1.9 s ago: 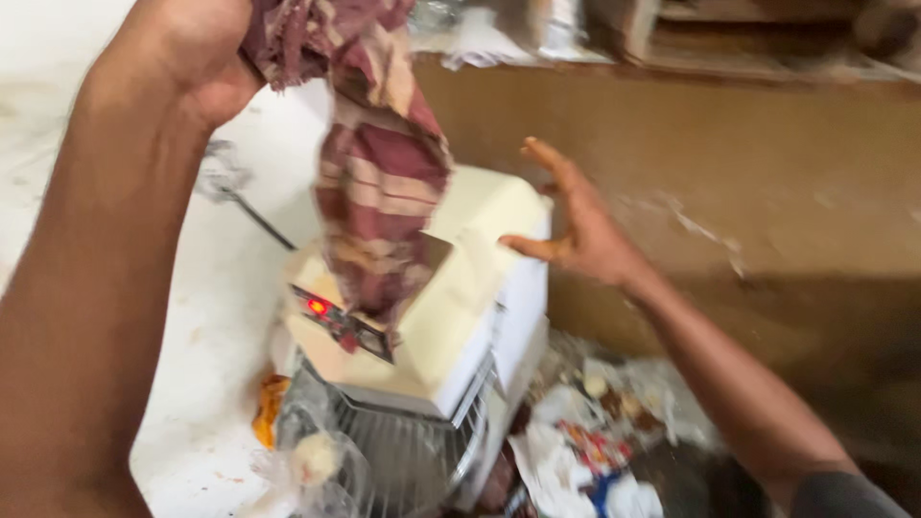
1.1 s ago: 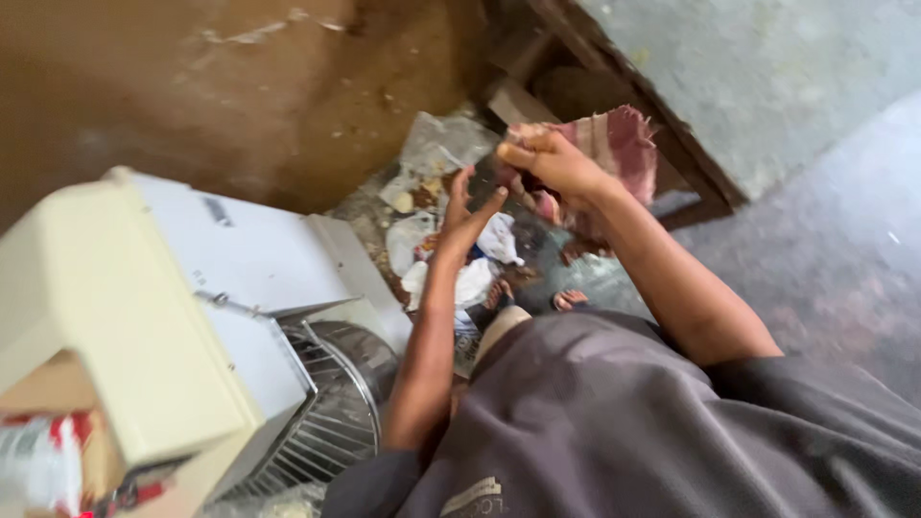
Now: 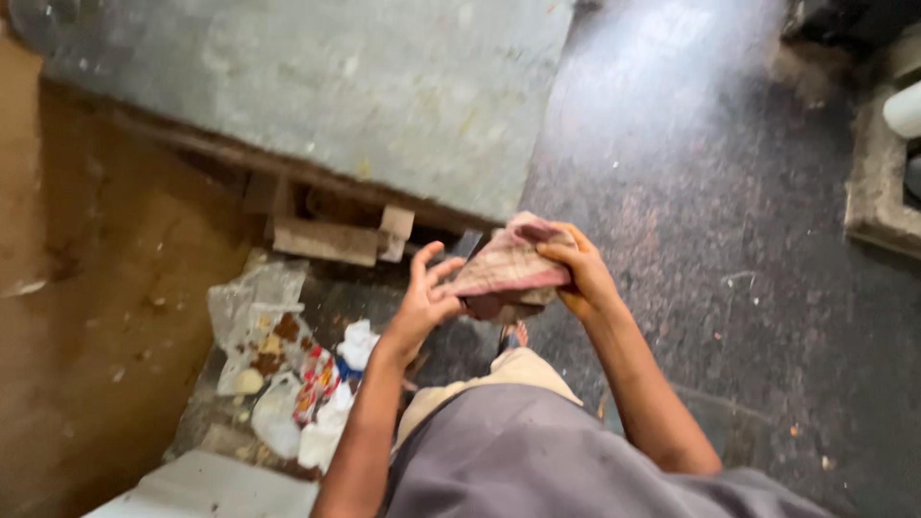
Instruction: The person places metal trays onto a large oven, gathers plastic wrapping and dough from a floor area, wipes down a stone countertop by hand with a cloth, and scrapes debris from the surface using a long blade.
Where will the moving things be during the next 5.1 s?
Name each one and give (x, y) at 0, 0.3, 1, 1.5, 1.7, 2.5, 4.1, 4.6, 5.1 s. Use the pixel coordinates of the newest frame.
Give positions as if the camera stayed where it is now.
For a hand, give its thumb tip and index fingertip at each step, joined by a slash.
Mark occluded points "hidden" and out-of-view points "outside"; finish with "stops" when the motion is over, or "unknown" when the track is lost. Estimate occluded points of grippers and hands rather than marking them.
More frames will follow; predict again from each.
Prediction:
maroon checked cloth: (509, 269) (603, 225) outside outside outside outside outside outside outside
left hand: (454, 293)/(440, 245) (603, 206)/(594, 193) (589, 25)/(566, 5) outside/(408, 3) (453, 29)/(438, 42) outside outside outside outside
right hand: (538, 244)/(534, 221) (627, 209)/(620, 191) outside outside outside outside outside unknown

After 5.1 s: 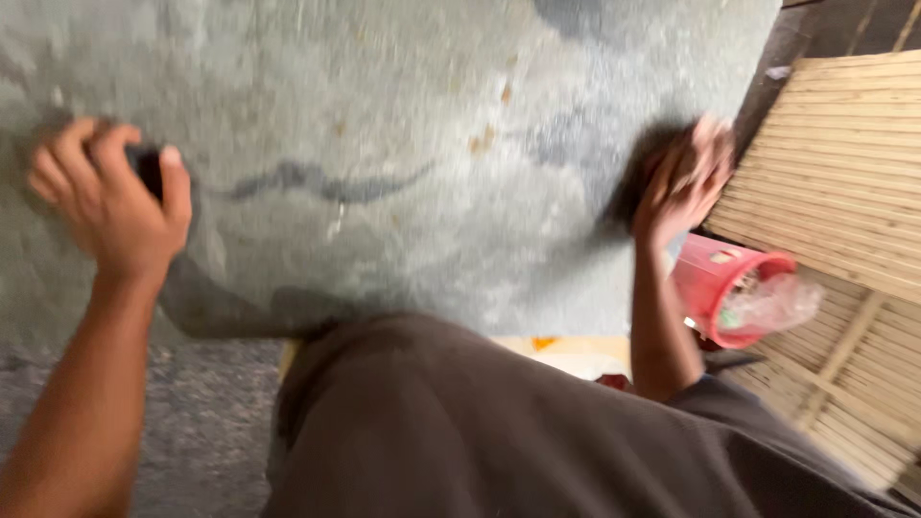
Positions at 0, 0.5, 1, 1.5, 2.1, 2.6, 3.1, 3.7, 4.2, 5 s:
maroon checked cloth: (688, 161) (637, 265) (414, 74) (617, 295) (323, 246) (594, 327) (681, 192) (707, 107) hidden hidden
left hand: (160, 176)/(132, 154) (159, 172)/(137, 160) (154, 177)/(119, 157) (192, 183)/(119, 150) (186, 174)/(123, 148) (180, 169)/(121, 147) (175, 163)/(119, 139) (170, 158)/(113, 132) outside outside
right hand: (678, 152)/(710, 129) (613, 257)/(627, 245) (412, 110)/(429, 52) (608, 279)/(634, 287) (327, 267)/(326, 236) (575, 319)/(589, 311) (669, 177)/(690, 178) (693, 96)/(709, 90) unknown

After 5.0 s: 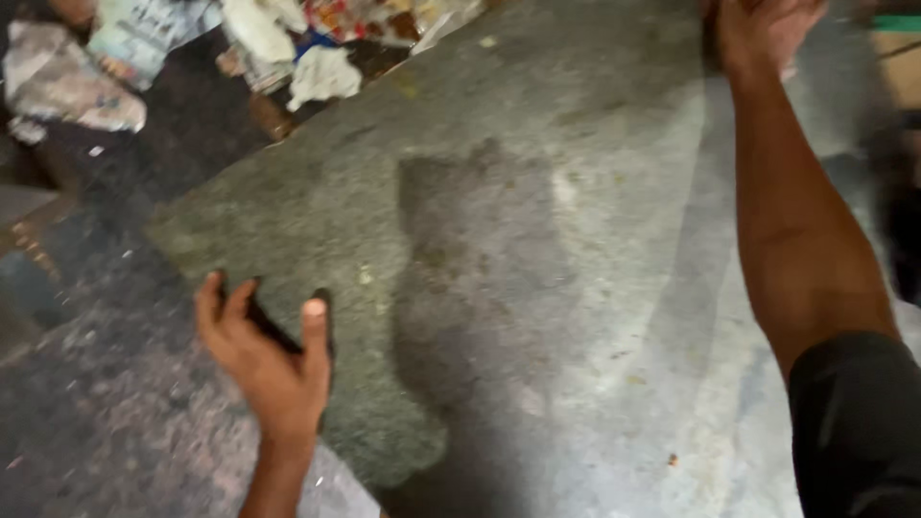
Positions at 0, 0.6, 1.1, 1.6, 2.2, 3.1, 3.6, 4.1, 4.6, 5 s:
maroon checked cloth: hidden (152, 260) outside outside outside outside outside outside hidden hidden
left hand: (316, 303)/(248, 283) (245, 400)/(222, 378) outside outside outside outside outside outside unknown

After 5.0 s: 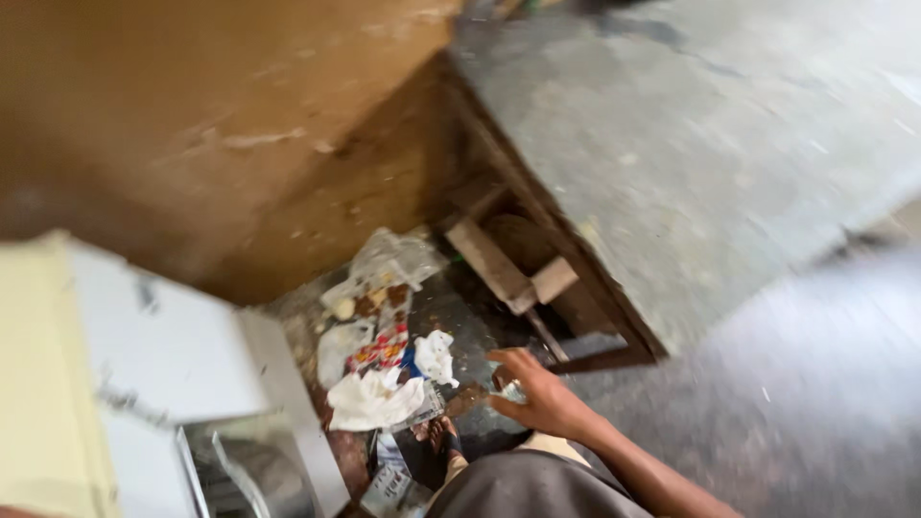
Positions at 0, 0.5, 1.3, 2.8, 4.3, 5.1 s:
long knife with green handle: outside outside outside outside (753, 107) outside
left hand: (407, 341)/(386, 323) (615, 351)/(604, 318) (657, 203)/(637, 183) (624, 140)/(599, 144) outside/(865, 115) outside
right hand: (495, 396)/(495, 352) (611, 323)/(634, 250) (874, 316)/(830, 292) unknown

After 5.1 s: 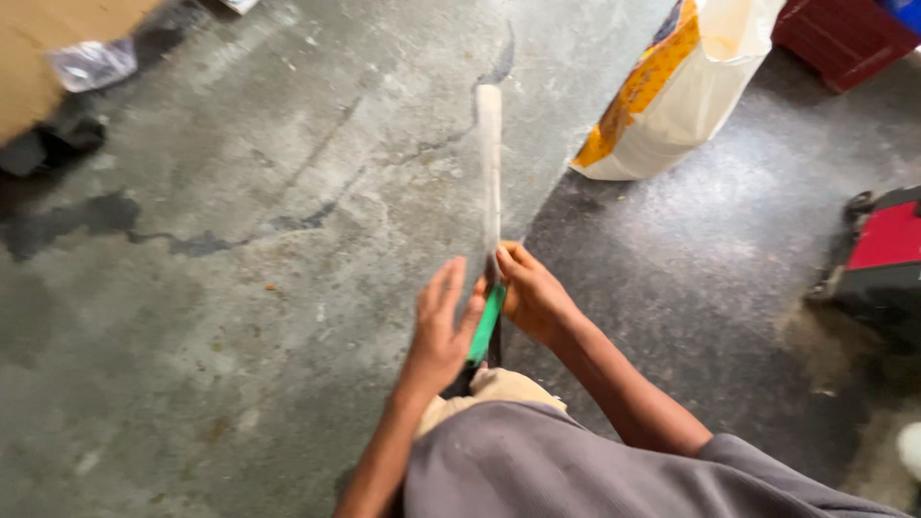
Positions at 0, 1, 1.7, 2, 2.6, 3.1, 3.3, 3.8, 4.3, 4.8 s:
long knife with green handle: (491, 230) (660, 3) (591, 82) (497, 180) (463, 257) (420, 260) (426, 261) (426, 231) (459, 196) (427, 224)
left hand: (473, 304)/(462, 278) (444, 259)/(397, 260) unknown
right hand: (504, 254)/(491, 255) (675, 38)/(677, 21) (616, 125)/(607, 103) (527, 231)/(523, 206) (506, 302)/(495, 281) (460, 312)/(450, 297) (476, 289)/(459, 273) (453, 285)/(447, 266) (483, 239)/(466, 220) (447, 281)/(441, 250)

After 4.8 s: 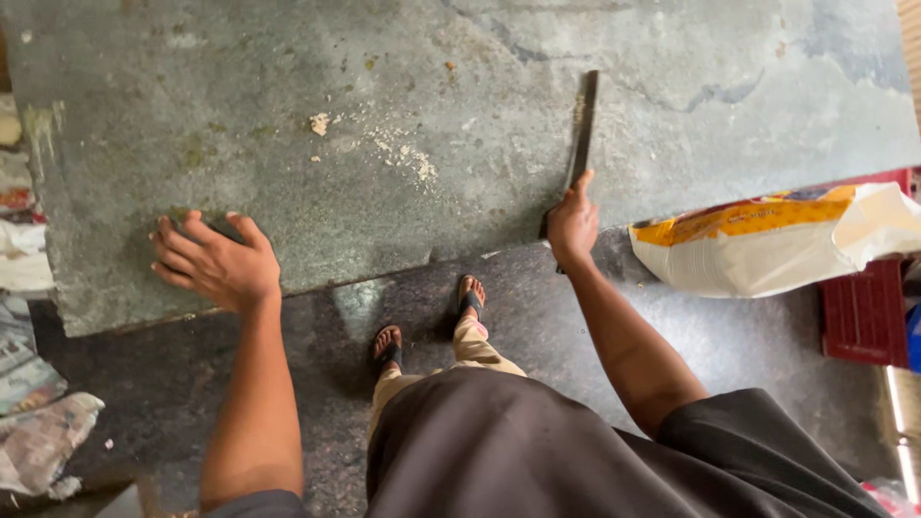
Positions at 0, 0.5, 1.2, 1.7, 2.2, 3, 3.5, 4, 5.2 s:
long knife with green handle: (583, 144) (674, 185) (592, 149) (427, 155) (648, 186) (604, 169) (424, 189) (559, 192) (679, 207)
right hand: (569, 196)/(591, 168) (652, 216)/(660, 200) (602, 205)/(610, 180) (475, 214)/(476, 196) (641, 224)/(647, 202) (595, 222)/(594, 201) (472, 248)/(471, 217) (554, 236)/(565, 213) (663, 229)/(655, 212)

